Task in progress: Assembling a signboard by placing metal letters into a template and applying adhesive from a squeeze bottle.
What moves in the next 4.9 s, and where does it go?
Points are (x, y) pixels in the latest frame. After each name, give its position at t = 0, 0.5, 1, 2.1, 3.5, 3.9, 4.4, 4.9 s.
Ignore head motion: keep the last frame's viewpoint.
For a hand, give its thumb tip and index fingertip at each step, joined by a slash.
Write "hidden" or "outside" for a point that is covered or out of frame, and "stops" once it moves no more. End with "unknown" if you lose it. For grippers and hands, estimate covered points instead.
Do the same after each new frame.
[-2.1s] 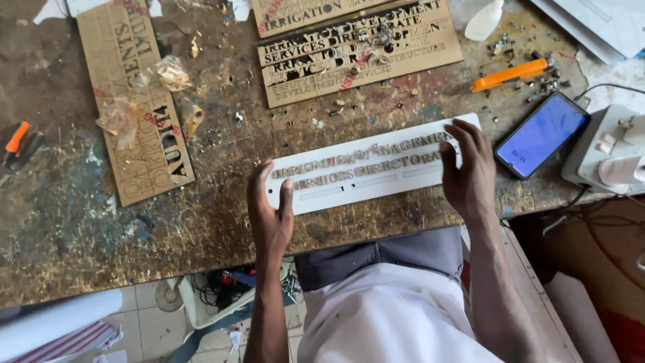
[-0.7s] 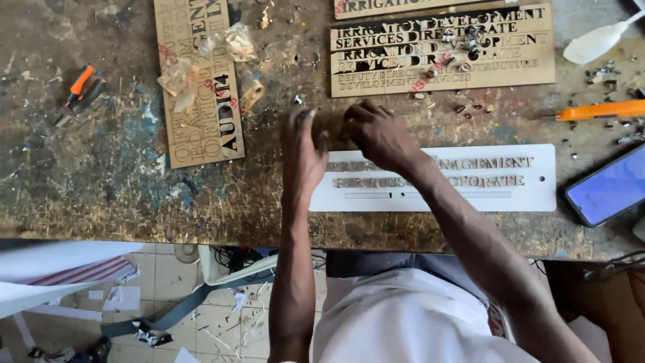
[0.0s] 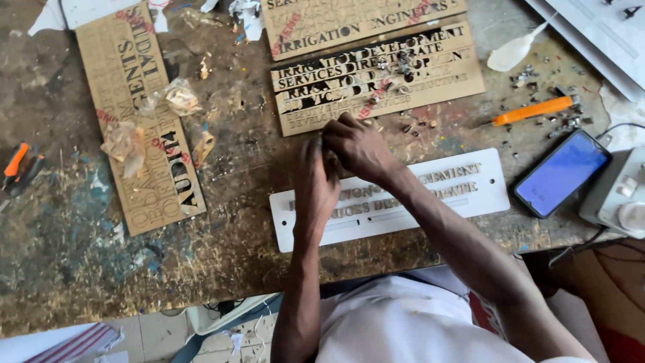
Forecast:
left hand: (332, 158)/(325, 130) (371, 158)/(364, 119) (399, 152)/(405, 114) (414, 150)/(424, 120) (401, 147)/(404, 124) (403, 146)/(405, 124) (341, 171)/(343, 156) (396, 195)/(423, 153)
right hand: (328, 152)/(329, 148) (372, 145)/(371, 143) (421, 130)/(422, 127) (461, 112)/(447, 119) (462, 124)/(456, 131) (422, 124)/(416, 123) (411, 152)/(401, 149) (379, 271)/(352, 207)

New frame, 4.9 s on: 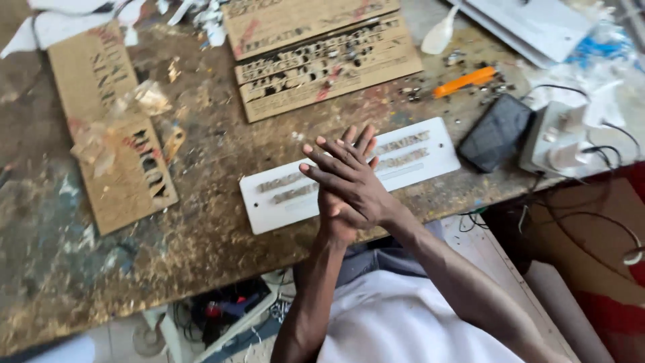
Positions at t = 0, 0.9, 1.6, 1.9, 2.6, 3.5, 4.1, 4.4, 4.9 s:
white glue squeeze bottle: (438, 36) (438, 36) (437, 38) (395, 96) (368, 162) (342, 175) (352, 178) (358, 183) (377, 178)
left hand: (333, 146)/(358, 117) (387, 108)/(367, 81) (363, 147)/(363, 128) (270, 181)/(275, 167) (254, 203)/(252, 189) (253, 200)/(254, 190) (231, 207)/(227, 192) (234, 214)/(232, 200) (259, 206)/(257, 197)
right hand: (328, 217)/(300, 167) (399, 104)/(390, 86) (421, 47)/(428, 30) (382, 103)/(392, 75) (358, 173)/(363, 148) (338, 187)/(338, 164) (347, 189)/(348, 167) (350, 194)/(351, 171) (370, 186)/(374, 165)

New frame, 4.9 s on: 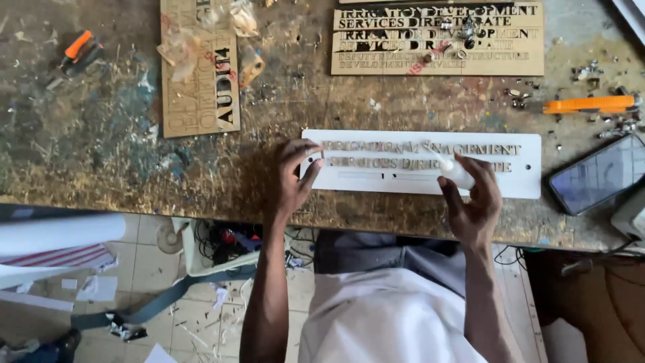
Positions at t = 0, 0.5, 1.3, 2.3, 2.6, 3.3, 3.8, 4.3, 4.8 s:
white glue squeeze bottle: (457, 173) (436, 171) (432, 178) (410, 169) (390, 143) (377, 129) stops
left hand: (322, 158)/(323, 148) (315, 152)/(319, 143) (318, 154)/(320, 143) (314, 144)/(315, 136) stops
right hand: (443, 179)/(458, 158) (426, 175)/(437, 153) (423, 178)/(440, 163) (397, 175)/(418, 160) (392, 149)/(398, 137) (373, 133)/(380, 124) stops

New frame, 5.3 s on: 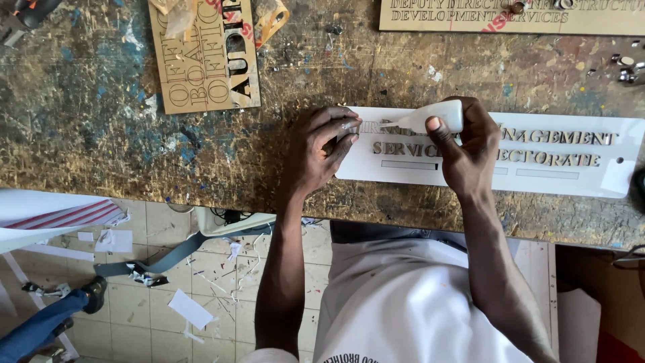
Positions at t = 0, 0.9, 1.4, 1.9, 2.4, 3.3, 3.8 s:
white glue squeeze bottle: (435, 118) (435, 119) (434, 119) (435, 119) (432, 114) (463, 112) (497, 87)
right hand: (434, 121)/(438, 108) (427, 122)/(435, 110) (423, 122)/(435, 108) (421, 122)/(430, 110) (420, 121)/(429, 107) (461, 108)/(460, 98) (480, 97)/(511, 76)

